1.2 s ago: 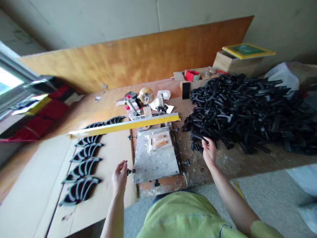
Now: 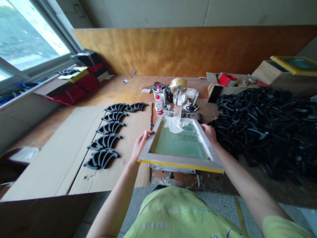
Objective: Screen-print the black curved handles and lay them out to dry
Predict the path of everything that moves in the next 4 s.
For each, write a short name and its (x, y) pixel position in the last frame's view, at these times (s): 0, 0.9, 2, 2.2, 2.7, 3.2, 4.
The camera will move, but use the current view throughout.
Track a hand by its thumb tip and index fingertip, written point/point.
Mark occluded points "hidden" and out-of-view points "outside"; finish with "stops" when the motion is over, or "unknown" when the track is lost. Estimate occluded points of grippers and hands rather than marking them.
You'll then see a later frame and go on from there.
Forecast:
screen-printing frame with yellow edge: (179, 141) (176, 147) (183, 114) (183, 114) (183, 114) (179, 140) (176, 147)
small wooden squeegee: (177, 111) (176, 134) (181, 107) (181, 107) (181, 107) (181, 107) (176, 130)
black curved handle: hidden hidden (167, 149) (140, 155) (141, 165) stops
left hand: (148, 132)/(154, 133) (157, 147)/(156, 143) (161, 148)/(164, 155) (140, 155)/(142, 165) (143, 140)/(142, 145) (148, 132)/(153, 131) (156, 148)/(156, 145)
right hand: (199, 124)/(197, 121) (179, 135)/(177, 137) (175, 150)/(173, 149) (206, 146)/(201, 145) (189, 138)/(187, 135) unknown

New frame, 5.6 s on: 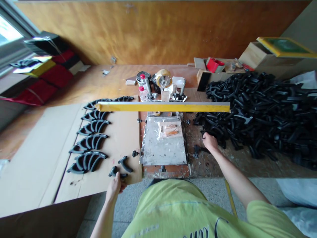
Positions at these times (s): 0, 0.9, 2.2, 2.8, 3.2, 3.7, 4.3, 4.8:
screen-printing frame with yellow edge: (164, 106) (168, 136) (167, 137) (165, 108) (165, 108) (165, 108) (166, 140) (165, 141)
small wooden squeegee: (165, 97) (165, 97) (165, 97) (165, 97) (165, 97) (165, 97) (165, 97) (156, 132)
black curved handle: (204, 134) hidden hidden (150, 145) (109, 182) (99, 178) stops
black curved handle: (200, 149) (200, 149) (200, 149) (200, 149) (200, 150) (166, 130) hidden hidden
left hand: (122, 172)/(123, 182) (131, 131)/(139, 130) (130, 134)/(137, 131) (153, 142)/(159, 146) (112, 180)/(118, 182) (119, 147)/(119, 153) (137, 141)/(140, 137) (144, 147)/(143, 142)
right hand: (203, 139)/(203, 137) (187, 116)/(185, 115) (177, 103)/(175, 96) (162, 144)/(160, 143) (205, 150)/(202, 147) (171, 130)/(166, 129) (182, 112)/(180, 107) (169, 128)/(167, 131)

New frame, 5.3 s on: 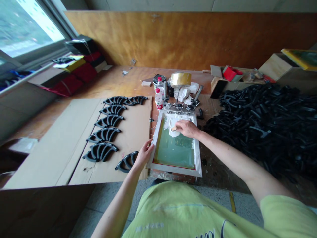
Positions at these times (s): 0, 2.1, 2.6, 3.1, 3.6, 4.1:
screen-printing frame with yellow edge: (175, 143) (188, 110) (178, 140) (175, 144) (175, 142) hidden
small wooden squeegee: (176, 128) (176, 103) (176, 103) (173, 116) (177, 134) (175, 118)
left hand: (154, 144)/(153, 140) (132, 130)/(134, 133) (147, 131)/(152, 132) (154, 146)/(153, 142) (154, 146)/(155, 144) unknown
right hand: (176, 130)/(174, 128) (183, 133)/(177, 131) unknown

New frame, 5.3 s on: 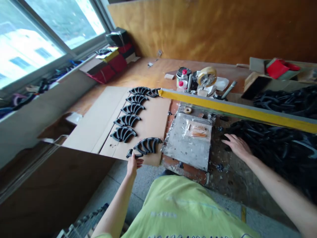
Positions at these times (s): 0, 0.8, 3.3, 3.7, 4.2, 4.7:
screen-printing frame with yellow edge: (228, 109) (228, 109) (199, 135) (192, 141) (191, 141) (195, 139)
small wooden squeegee: (202, 93) (202, 93) (202, 93) (200, 111) (200, 122) (207, 97)
black curved handle: (134, 155) (135, 151) (148, 103) stops
left hand: (136, 152)/(143, 158) (142, 153)/(140, 149) (167, 118)/(173, 118) (173, 135)/(171, 130) (173, 135)/(172, 131) (169, 123)/(172, 123)
right hand: (231, 142)/(222, 142) (187, 134)/(183, 132) (229, 129)/(225, 127) (195, 115)/(195, 111) (198, 128)/(197, 129) (210, 104)/(211, 96)

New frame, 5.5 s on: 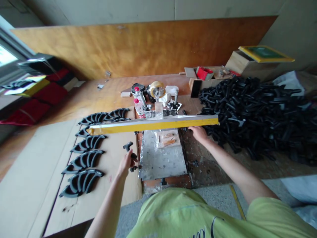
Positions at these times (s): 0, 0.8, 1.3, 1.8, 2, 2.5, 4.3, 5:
screen-printing frame with yellow edge: (156, 124) (167, 122) (165, 151) (165, 151) (165, 152) (166, 129) (165, 144) (165, 151)
small wooden squeegee: (159, 108) (159, 108) (154, 121) (155, 138) (156, 144) (151, 114) (151, 114) (152, 146)
black curved handle: (131, 151) (114, 161) stops
black curved handle: (191, 130) (163, 139) hidden hidden hidden hidden hidden (119, 161)
left hand: (134, 149)/(137, 157) (119, 123)/(130, 122) (142, 155)/(139, 150) (142, 156)/(141, 151) (142, 155)/(141, 150) (120, 131)/(129, 127) (122, 143)/(135, 141) (143, 156)/(143, 152)
right hand: (190, 132)/(186, 132) (164, 143)/(162, 141) (162, 123)/(159, 116) (164, 138)/(164, 139) (163, 140)/(162, 140) (179, 118)/(179, 116) unknown

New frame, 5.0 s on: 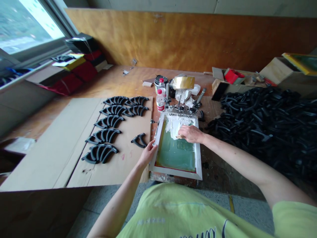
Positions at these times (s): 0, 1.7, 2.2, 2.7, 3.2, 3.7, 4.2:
screen-printing frame with yellow edge: (177, 145) (193, 115) (193, 115) (179, 144) (177, 144) (177, 145) hidden
small wooden squeegee: (180, 136) (185, 106) (185, 106) (185, 106) (179, 135) (179, 134) (179, 105)
black curved handle: hidden (215, 134) (181, 135) hidden hidden hidden (181, 135)
left hand: (158, 145)/(157, 141) (128, 147)/(136, 155) (143, 128)/(144, 135) (153, 136)/(156, 135) (158, 147)/(155, 141) (158, 146)/(155, 141) unknown
right hand: (181, 134)/(180, 137) (214, 131)/(211, 131) (184, 137)/(181, 134) (200, 122)/(197, 120) (182, 133)/(180, 134) (179, 134)/(177, 133) (197, 122)/(197, 119)

